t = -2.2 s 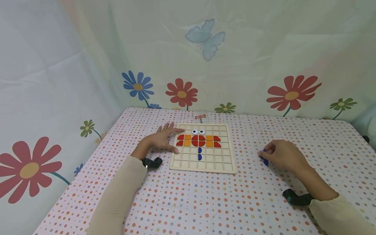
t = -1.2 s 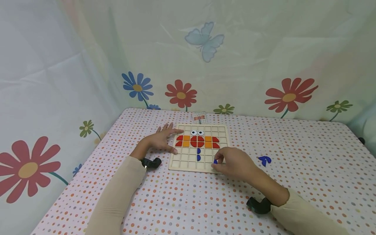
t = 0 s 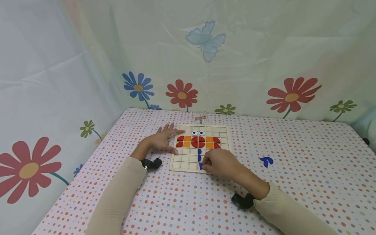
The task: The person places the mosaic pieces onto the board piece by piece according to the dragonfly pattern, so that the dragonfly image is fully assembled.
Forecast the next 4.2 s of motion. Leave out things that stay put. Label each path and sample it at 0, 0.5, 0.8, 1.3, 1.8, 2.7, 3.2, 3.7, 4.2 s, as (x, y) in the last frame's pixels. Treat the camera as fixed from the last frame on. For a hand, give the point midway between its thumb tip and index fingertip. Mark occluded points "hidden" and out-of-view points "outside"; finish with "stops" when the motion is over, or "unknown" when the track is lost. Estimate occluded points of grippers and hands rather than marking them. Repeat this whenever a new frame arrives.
blue semicircle mosaic piece: (263, 159) (263, 159) (263, 159) (263, 159) (263, 159) (258, 160) (257, 159) (256, 158) (246, 156)
right hand: (211, 168) (210, 170) (211, 169) (257, 162) (276, 157) (269, 163) (268, 163) (267, 162) (256, 160)

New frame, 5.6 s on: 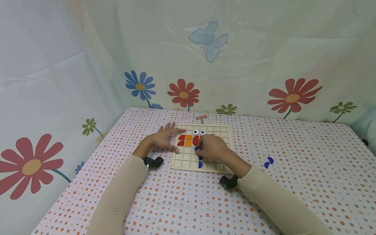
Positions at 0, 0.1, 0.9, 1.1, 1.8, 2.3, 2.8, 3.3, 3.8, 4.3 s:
blue semicircle mosaic piece: (267, 164) (267, 164) (267, 164) (267, 164) (267, 164) (267, 164) (268, 162) (267, 164) (267, 163) (255, 162)
right hand: (205, 151) (205, 152) (205, 150) (206, 149) (250, 152) (278, 162) (278, 166) (277, 167) (278, 167) (265, 166)

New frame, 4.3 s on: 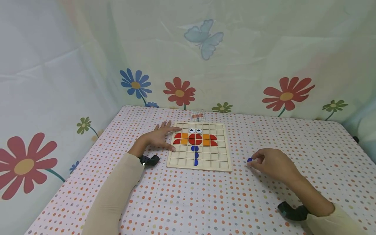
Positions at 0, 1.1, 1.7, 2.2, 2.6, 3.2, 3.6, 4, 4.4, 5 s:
blue semicircle mosaic piece: (250, 159) (191, 154) stops
right hand: (259, 163) (200, 156) (199, 156) (198, 156) (200, 155) (272, 153) (274, 156) (274, 156) (275, 159) (276, 159)

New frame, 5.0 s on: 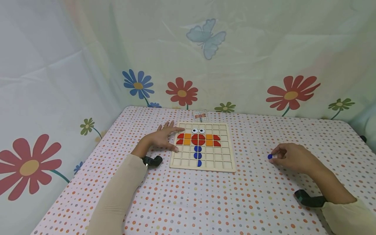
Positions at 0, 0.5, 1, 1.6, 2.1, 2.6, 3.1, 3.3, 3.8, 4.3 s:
blue semicircle mosaic piece: (270, 156) (269, 156) (248, 157) (197, 162) stops
right hand: (281, 159) (279, 159) (258, 160) (206, 166) (202, 164) (200, 167) (212, 164) (212, 165) (211, 159) (235, 169)

